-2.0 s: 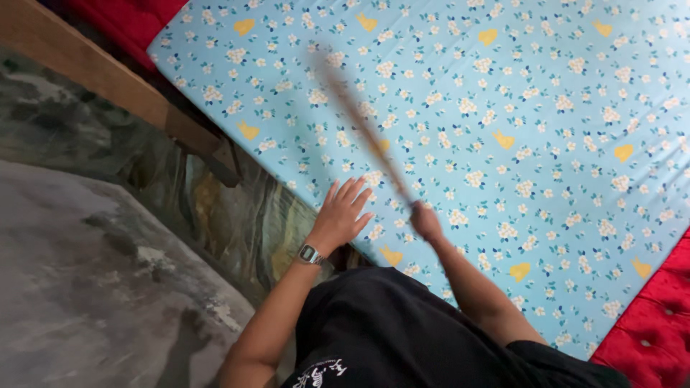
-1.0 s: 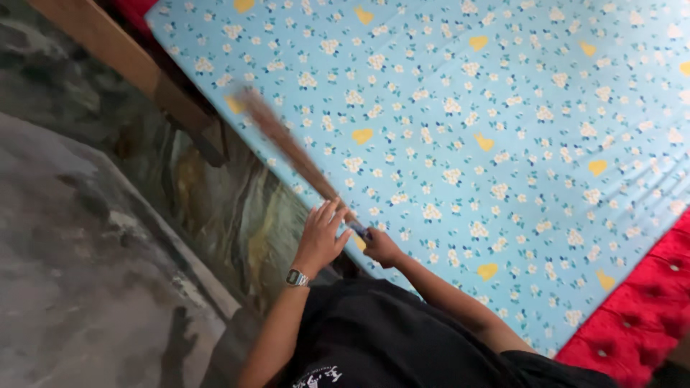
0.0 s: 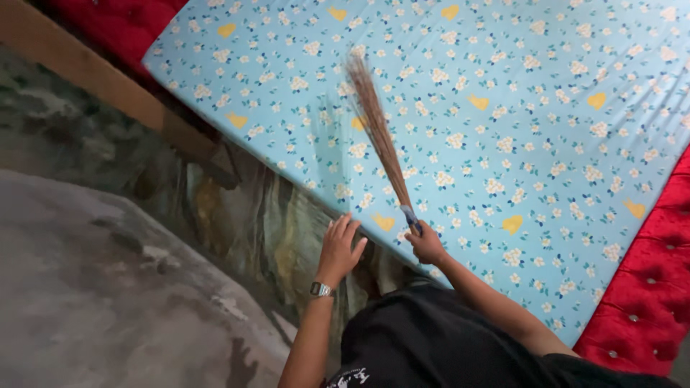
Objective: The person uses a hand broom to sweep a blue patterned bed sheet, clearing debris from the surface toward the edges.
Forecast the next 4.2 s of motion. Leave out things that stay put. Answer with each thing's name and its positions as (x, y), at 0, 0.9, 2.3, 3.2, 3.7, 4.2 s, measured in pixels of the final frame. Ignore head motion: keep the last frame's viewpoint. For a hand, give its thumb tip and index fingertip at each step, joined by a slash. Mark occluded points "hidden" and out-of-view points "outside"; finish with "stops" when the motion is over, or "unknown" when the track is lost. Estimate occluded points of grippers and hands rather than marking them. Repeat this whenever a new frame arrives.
brown stick hand broom: (385, 148) (551, 130) (356, 220) (364, 218) (532, 133) (366, 219)
left hand: (365, 239)/(358, 221) (448, 255)/(439, 234) (409, 245)/(400, 226) (425, 233)/(417, 211) (428, 232)/(420, 207) (442, 230)/(434, 203)
right hand: (406, 235)/(410, 228) (511, 201)/(521, 196) (441, 263)/(435, 254) (447, 264)/(441, 252) (487, 202)/(496, 196) (453, 262)/(446, 252)

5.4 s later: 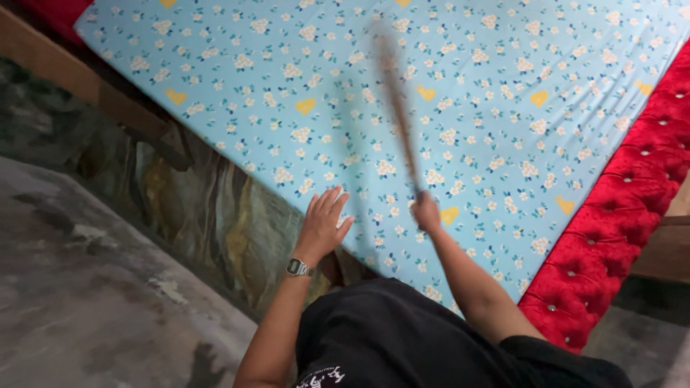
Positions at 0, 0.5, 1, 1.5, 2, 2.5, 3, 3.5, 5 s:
brown stick hand broom: (401, 119) (309, 196) (303, 165) (346, 144) (421, 196) (476, 201) (476, 228) (398, 223) (420, 244)
left hand: (351, 219)/(346, 193) (346, 220)/(340, 195) (347, 220)/(343, 195) (361, 240)/(355, 216) (450, 290)/(445, 269) (476, 316)/(472, 294) (441, 329)/(436, 306) (421, 318)/(416, 294) (445, 321)/(438, 297)
right hand: (414, 201)/(416, 193) (375, 259)/(375, 247) (355, 248)/(362, 232) (369, 237)/(373, 229) (443, 284)/(449, 274) (485, 290)/(489, 278) (472, 281)/(470, 286) (452, 298)/(452, 289) (456, 309)/(454, 301)

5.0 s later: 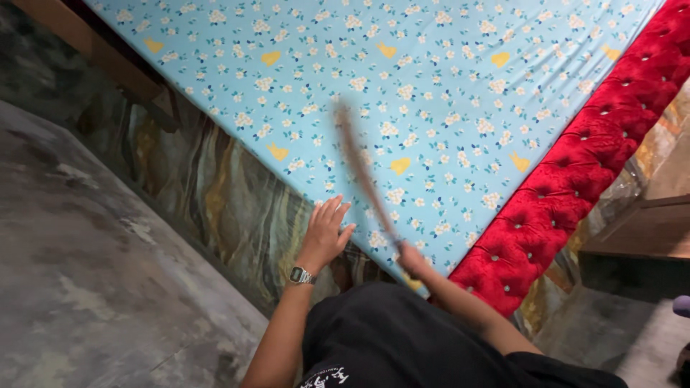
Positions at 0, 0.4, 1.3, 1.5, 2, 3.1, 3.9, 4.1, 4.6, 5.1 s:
brown stick hand broom: (368, 188) (361, 171) (342, 172) (456, 138) (315, 212) (311, 225) (477, 230) (403, 255) (475, 238) (423, 224)
left hand: (353, 226)/(347, 202) (362, 226)/(358, 203) (358, 219)/(354, 196) (365, 212)/(365, 188) (402, 203)/(407, 177) (361, 239)/(361, 216) (421, 323)/(416, 298) (427, 329)/(422, 304) (426, 333)/(421, 308) (416, 331)/(411, 307)
right hand: (397, 251)/(397, 245) (411, 240)/(409, 230) (405, 235)/(402, 226) (434, 199)/(439, 198) (385, 256)/(381, 246) (387, 278)/(385, 267) (454, 302)/(462, 299) (437, 338)/(443, 327) (450, 315)/(460, 310) (448, 316)/(452, 307)

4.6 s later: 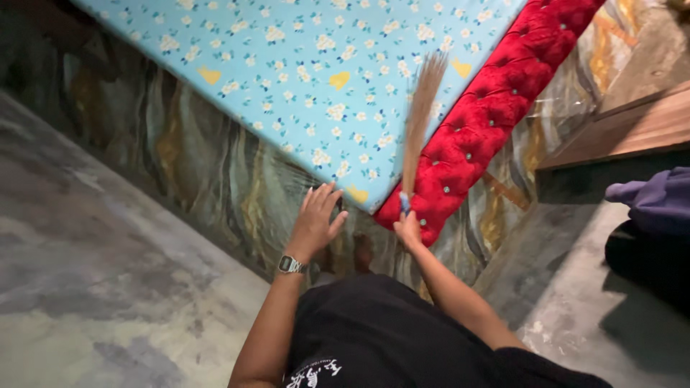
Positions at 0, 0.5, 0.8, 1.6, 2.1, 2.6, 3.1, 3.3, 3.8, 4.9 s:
brown stick hand broom: (414, 143) (362, 134) (371, 136) (348, 52) (346, 53) (440, 36) (273, 132) (294, 94) (384, 55) (281, 103)
left hand: (345, 214)/(338, 190) (336, 212)/(328, 190) (337, 209)/(330, 186) (311, 151)/(305, 128) (291, 121)/(289, 99) (305, 113)/(300, 90) (301, 103)/(295, 82) (298, 101)/(292, 80) (267, 100)/(260, 78) (268, 96)/(263, 74)
right hand: (394, 222)/(404, 216) (392, 222)/(395, 213) (385, 214)/(390, 206) (360, 157)/(367, 148) (349, 145)/(358, 140) (402, 113)/(413, 112) (358, 177)/(352, 167) (363, 152)/(360, 145) (364, 129)/(370, 121) (337, 167)/(335, 155)

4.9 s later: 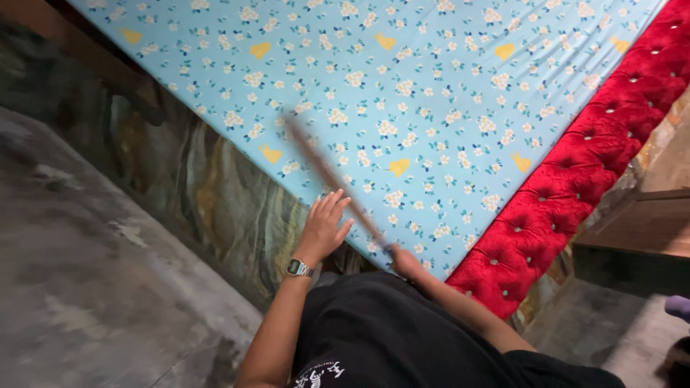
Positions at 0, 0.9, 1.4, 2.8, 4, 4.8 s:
brown stick hand broom: (339, 188) (374, 174) (436, 125) (348, 179) (321, 196) (317, 212)
left hand: (351, 222)/(347, 199) (354, 220)/(350, 199) (378, 219)/(380, 194) (396, 210)/(401, 183) (397, 205)/(399, 179) (398, 204)/(401, 180)
right hand: (392, 259)/(389, 245) (401, 247)/(402, 235) (431, 209)/(436, 199) (398, 251)/(396, 238) (401, 247)/(396, 237) (394, 257)/(388, 245)

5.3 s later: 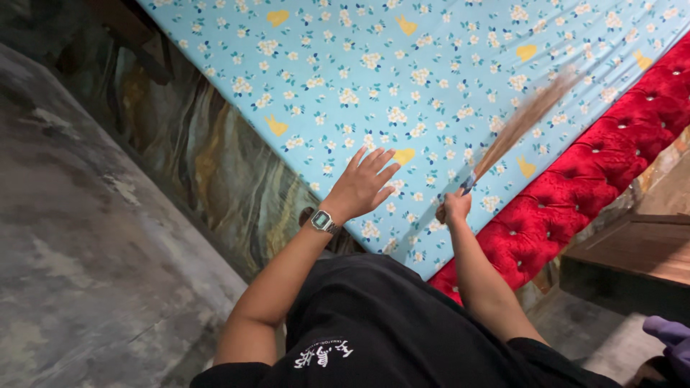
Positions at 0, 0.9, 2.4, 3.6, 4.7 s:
brown stick hand broom: (505, 141) (503, 133) (350, 66) (340, 50) (369, 60)
left hand: (392, 189)/(396, 165) (389, 188)/(393, 164) (311, 153)/(312, 130) (276, 98)/(281, 77) (276, 99)/(275, 77)
right hand: (446, 194)/(453, 193) (445, 193)/(453, 189) (352, 170)/(361, 167) (325, 144)/(336, 143) (362, 143)/(373, 141)

